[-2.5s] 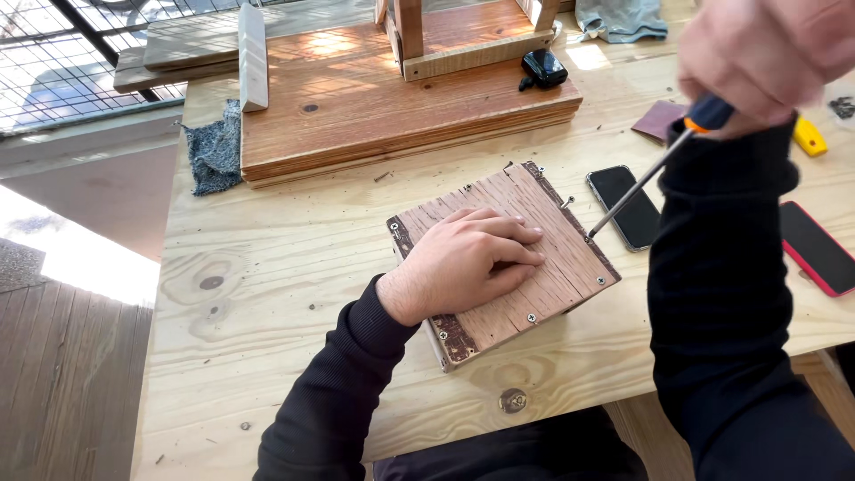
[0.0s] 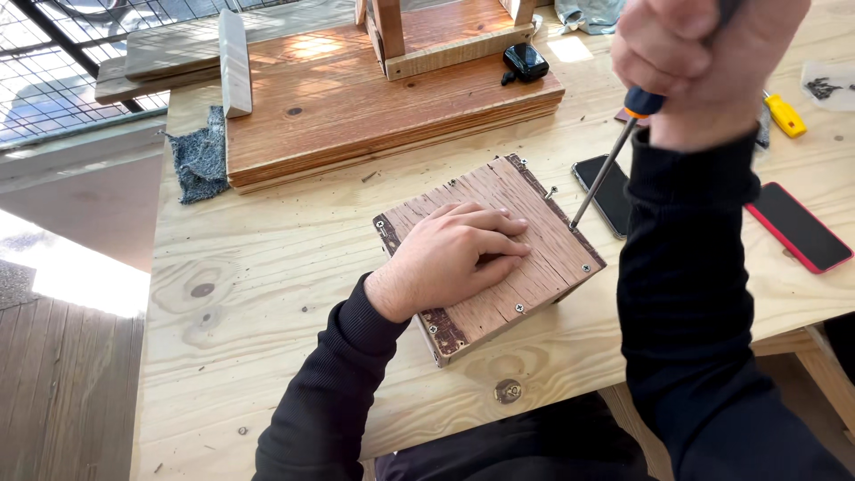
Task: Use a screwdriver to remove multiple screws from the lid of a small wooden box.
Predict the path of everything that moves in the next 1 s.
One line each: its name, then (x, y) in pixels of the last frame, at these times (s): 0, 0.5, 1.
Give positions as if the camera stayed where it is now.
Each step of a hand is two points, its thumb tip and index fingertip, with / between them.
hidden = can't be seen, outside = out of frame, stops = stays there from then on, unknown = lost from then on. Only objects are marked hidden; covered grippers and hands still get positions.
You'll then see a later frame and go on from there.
navy and orange screwdriver: (637, 112) (642, 118) (658, 143)
right hand: outside/(701, 15) outside/(738, 36) (818, 49)/(803, 32)

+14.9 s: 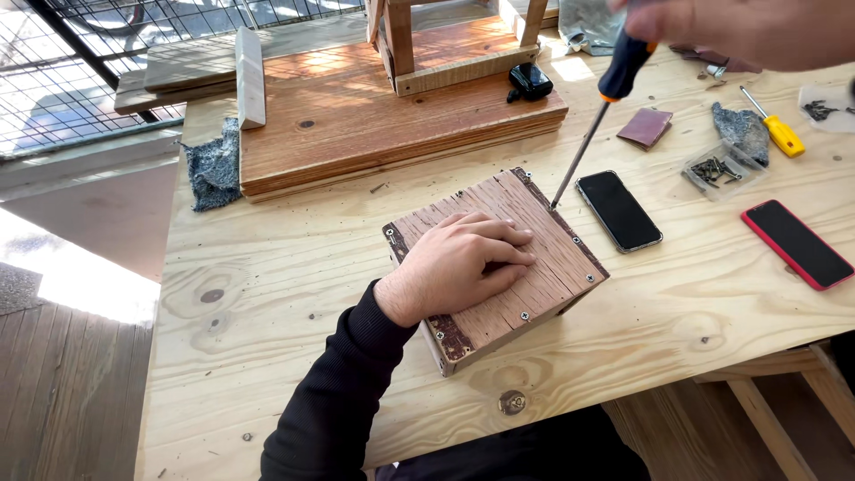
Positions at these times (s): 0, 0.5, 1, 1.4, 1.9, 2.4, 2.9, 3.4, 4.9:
navy and orange screwdriver: hidden hidden (613, 95) (606, 111) (600, 117) (591, 114) (582, 112) (587, 95) (623, 100)

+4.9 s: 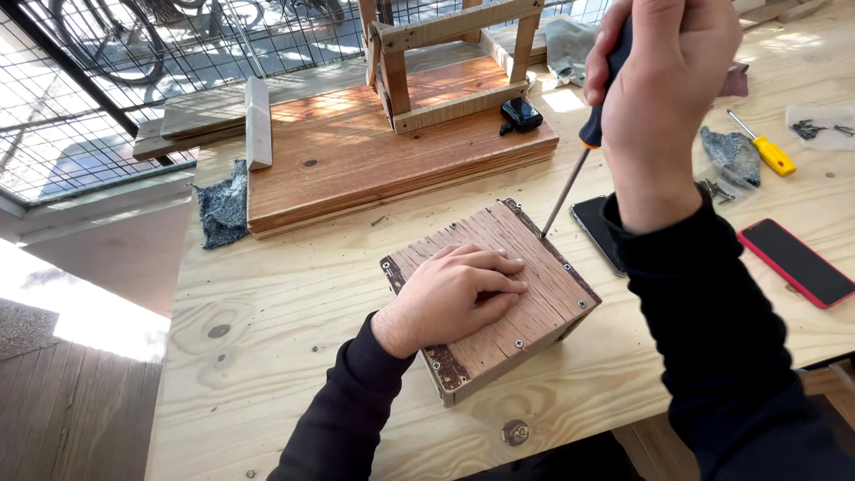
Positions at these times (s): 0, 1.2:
right hand: outside/(618, 44) outside/(589, 60)

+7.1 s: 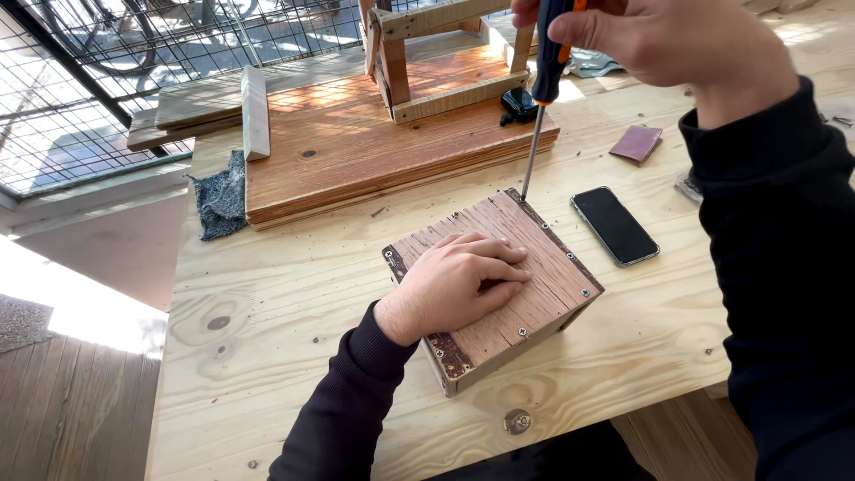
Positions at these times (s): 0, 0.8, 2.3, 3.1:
navy and orange screwdriver: hidden (546, 95) (462, 111) (466, 106)

